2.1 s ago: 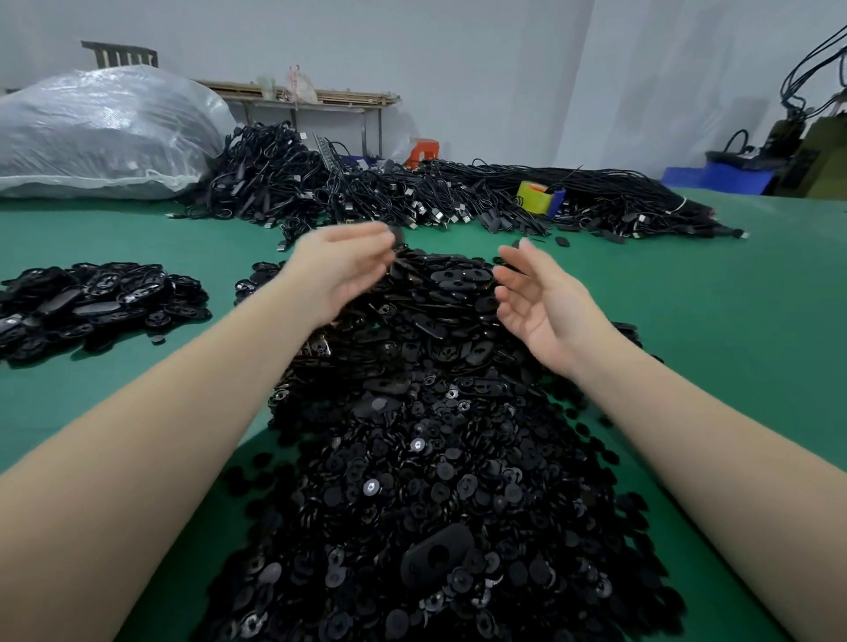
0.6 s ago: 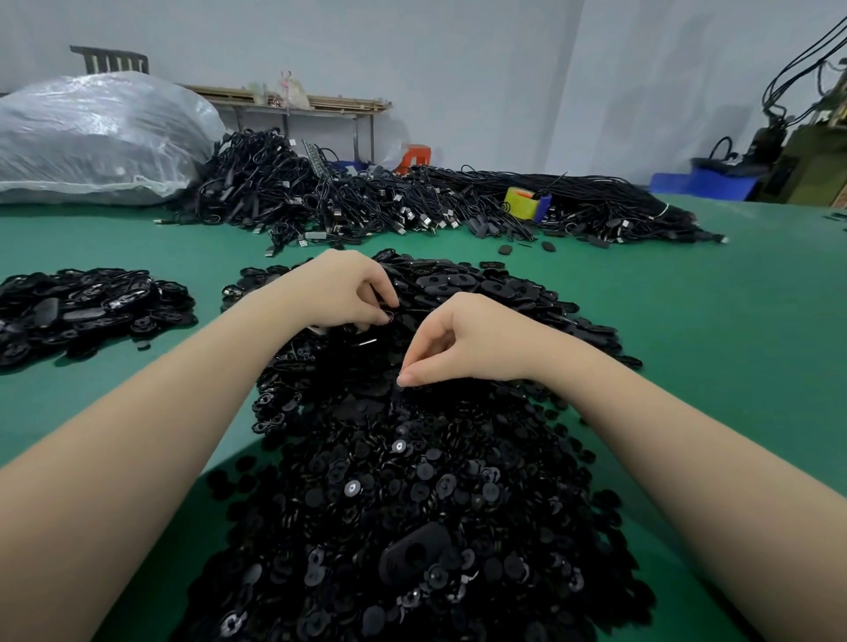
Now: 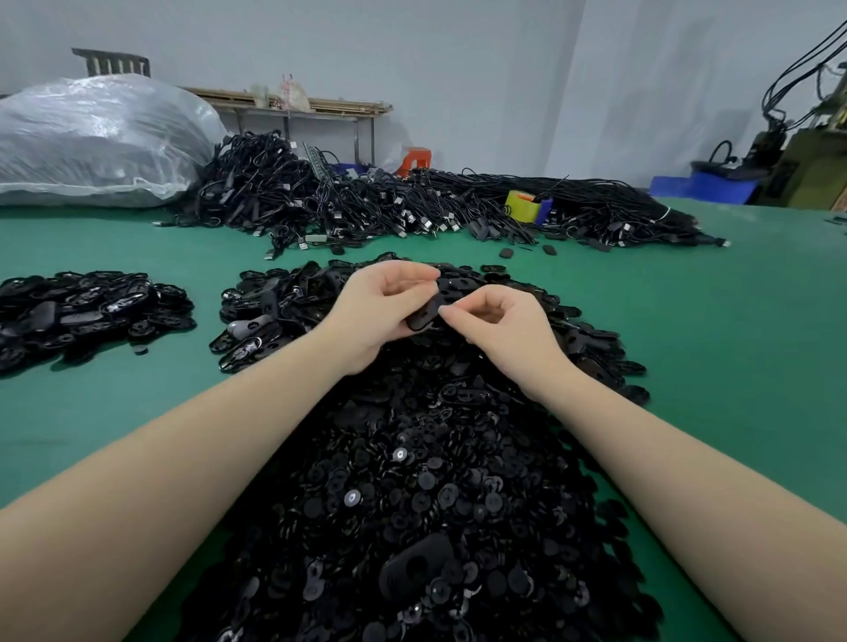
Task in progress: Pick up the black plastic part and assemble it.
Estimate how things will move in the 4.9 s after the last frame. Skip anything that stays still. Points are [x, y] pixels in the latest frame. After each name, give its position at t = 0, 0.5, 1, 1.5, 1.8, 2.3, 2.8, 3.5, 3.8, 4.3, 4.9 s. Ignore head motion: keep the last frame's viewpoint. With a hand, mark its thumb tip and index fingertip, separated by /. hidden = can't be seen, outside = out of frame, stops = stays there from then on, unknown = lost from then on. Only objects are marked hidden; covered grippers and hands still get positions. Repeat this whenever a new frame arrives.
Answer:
black oval plastic shell: [425, 312] [432, 318] [453, 295] [445, 292] [428, 289] [439, 291] [439, 283] [432, 284] [425, 258] [395, 287] [367, 286]
left hand: [433, 289]/[442, 280] [440, 293]/[438, 282] [449, 309]/[449, 282] [436, 305]/[441, 281] [435, 295]/[435, 269] [435, 290]/[431, 277] [426, 283]/[434, 267] [421, 285]/[430, 272] [412, 258]/[418, 241] [392, 287]/[399, 274] [365, 289]/[369, 274]
right hand: [442, 309]/[448, 316] [443, 311]/[448, 298] [463, 292]/[469, 278] [462, 291]/[460, 285] [442, 316]/[442, 302] [451, 301]/[458, 296] [452, 292]/[454, 286] [442, 306]/[445, 300] [442, 304]/[443, 297] [437, 310]/[447, 309] [437, 311]/[448, 308]

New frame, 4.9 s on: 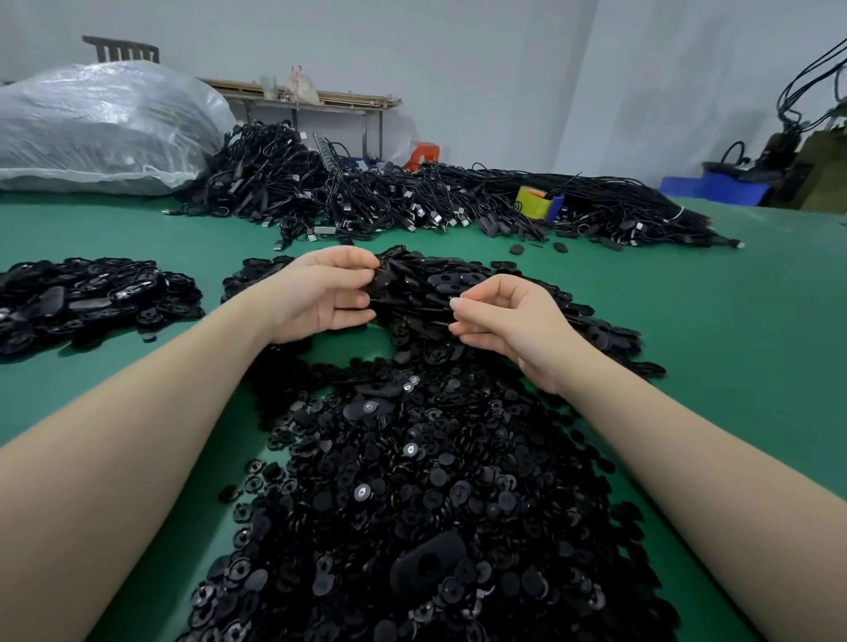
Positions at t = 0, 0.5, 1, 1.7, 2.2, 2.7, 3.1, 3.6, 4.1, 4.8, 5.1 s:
black oval plastic shell: [379, 278] [357, 290] [361, 295] [340, 315] [350, 327] [336, 295] [370, 316] [393, 303] [439, 300] [416, 284] [436, 297]
left hand: [376, 281]/[381, 266] [343, 289]/[350, 283] [353, 297]/[360, 288] [327, 312]/[337, 308] [338, 330]/[342, 326] [318, 286]/[330, 288] [353, 312]/[363, 309] [380, 301]/[386, 295] [423, 298]/[429, 291] [411, 289]/[415, 279] [426, 301]/[429, 290]
right hand: [449, 305]/[460, 302] [445, 305]/[454, 303] [444, 308]/[453, 307] [443, 308]/[452, 306] [444, 308]/[454, 306] [444, 311]/[455, 308] [445, 308]/[455, 307] [456, 298]/[468, 296] [460, 303]/[470, 302] [466, 302]/[475, 300] [443, 318]/[454, 314]

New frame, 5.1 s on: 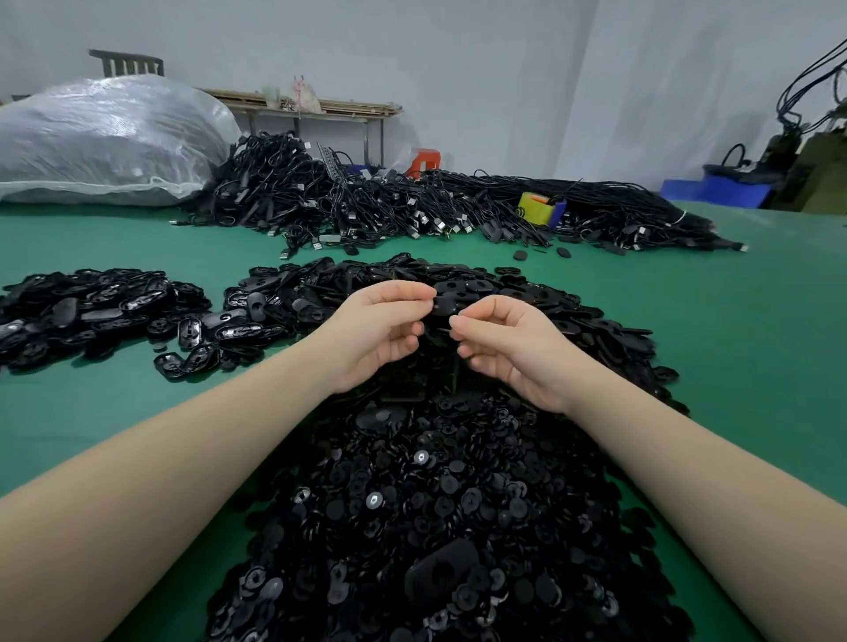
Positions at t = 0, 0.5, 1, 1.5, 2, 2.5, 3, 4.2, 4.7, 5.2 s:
black oval plastic shell: [442, 304] [416, 300] [452, 299] [445, 299] [446, 296] [451, 298] [454, 307] [453, 309] [448, 309] [443, 309]
left hand: [433, 309]/[436, 298] [404, 303]/[410, 292] [438, 303]/[441, 289] [433, 302]/[438, 288] [433, 298]/[443, 282] [443, 304]/[444, 286] [444, 307]/[455, 292] [447, 308]/[451, 294] [444, 305]/[451, 294] [440, 306]/[453, 293]
right hand: [449, 326]/[461, 321] [475, 311]/[479, 301] [463, 305]/[462, 293] [461, 307]/[462, 298] [450, 307]/[448, 297] [468, 299]/[467, 285] [463, 298]/[457, 288] [456, 314]/[451, 302] [453, 313]/[444, 301] [449, 313]/[441, 306]

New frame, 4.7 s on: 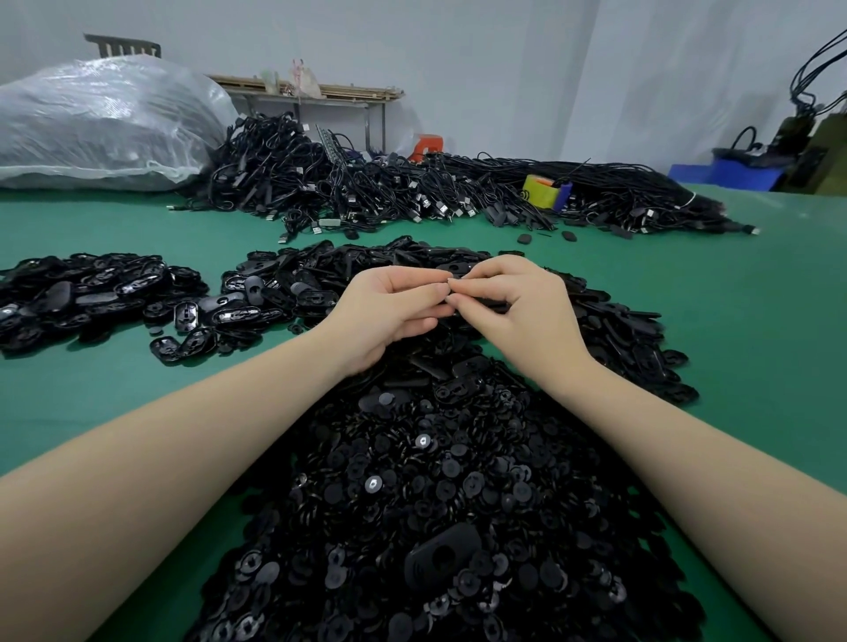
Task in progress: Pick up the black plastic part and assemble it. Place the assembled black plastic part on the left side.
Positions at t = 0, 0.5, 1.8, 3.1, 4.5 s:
black oval plastic shell: [450, 291] [445, 291] [451, 294] [388, 244] hidden
left hand: [446, 287]/[453, 276] [443, 288]/[455, 275] [448, 302]/[460, 284] [382, 254]/[391, 236] [348, 310]/[377, 315]
right hand: [455, 295]/[447, 283] [452, 295]/[443, 287] [456, 301]/[453, 296] [454, 263]/[449, 256] [548, 336]/[512, 343]

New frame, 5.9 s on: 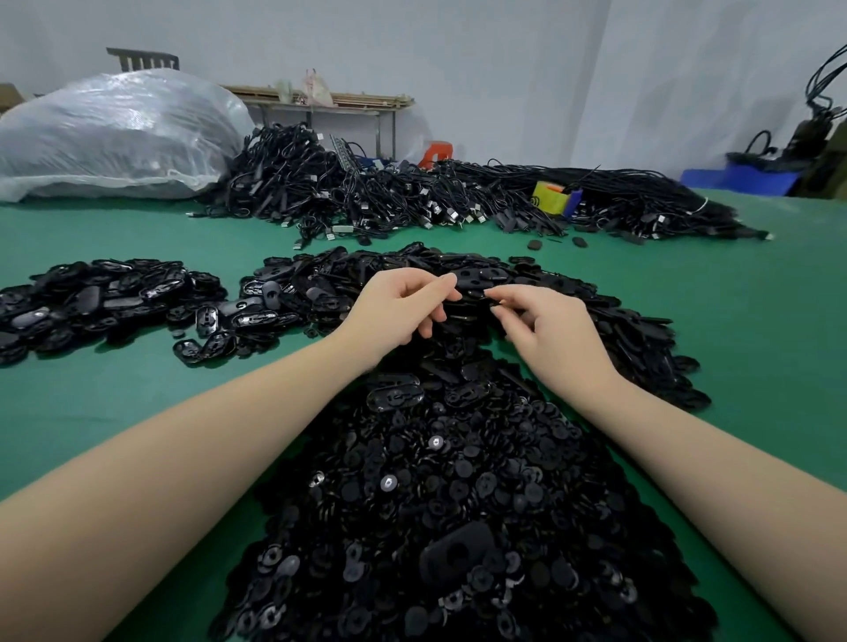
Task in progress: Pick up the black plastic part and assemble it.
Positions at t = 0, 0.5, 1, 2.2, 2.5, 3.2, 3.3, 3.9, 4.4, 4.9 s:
black oval plastic shell: hidden hidden hidden [443, 289] [447, 287] [459, 283] [458, 284] [460, 290] [465, 279] [468, 289]
left hand: [452, 271]/[464, 297] [451, 275]/[461, 299] [461, 281]/[475, 291] [437, 265]/[430, 278] [438, 275]/[449, 264] [448, 285]/[452, 272] [448, 287]/[453, 272] [449, 290]/[457, 274] [452, 281]/[459, 267] [457, 288]/[468, 275]
right hand: [494, 307]/[483, 288] [481, 325]/[468, 309] [490, 316]/[488, 310] [457, 354]/[451, 347] [446, 364]/[441, 355] [427, 411]/[418, 398] [422, 414]/[415, 403] [414, 414]/[413, 412] [451, 314]/[455, 315] [475, 307]/[476, 302]

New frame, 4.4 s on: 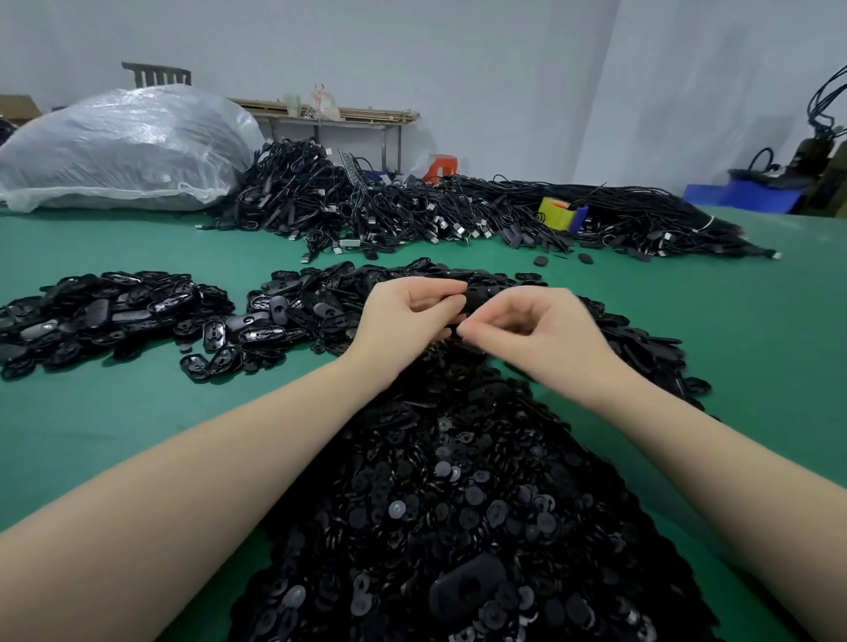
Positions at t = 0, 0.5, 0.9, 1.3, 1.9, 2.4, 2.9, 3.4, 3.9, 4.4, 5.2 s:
black oval plastic shell: [474, 298] [478, 308] [478, 310] [484, 310] [490, 316] [487, 331] stops
left hand: [461, 299]/[469, 286] [466, 306]/[477, 293] [466, 309]/[477, 294] [470, 307]/[478, 293] [482, 312]/[494, 304] [487, 307]/[502, 315] [486, 312]/[494, 318] stops
right hand: [461, 334]/[464, 335] [485, 327]/[486, 322] [460, 393]/[442, 383] [498, 318]/[489, 303] [497, 317]/[492, 299] [496, 317]/[489, 286] [499, 319]/[487, 298] [494, 323]/[489, 306] [492, 323]/[487, 313] [490, 324]/[479, 311] [493, 323]/[487, 309]

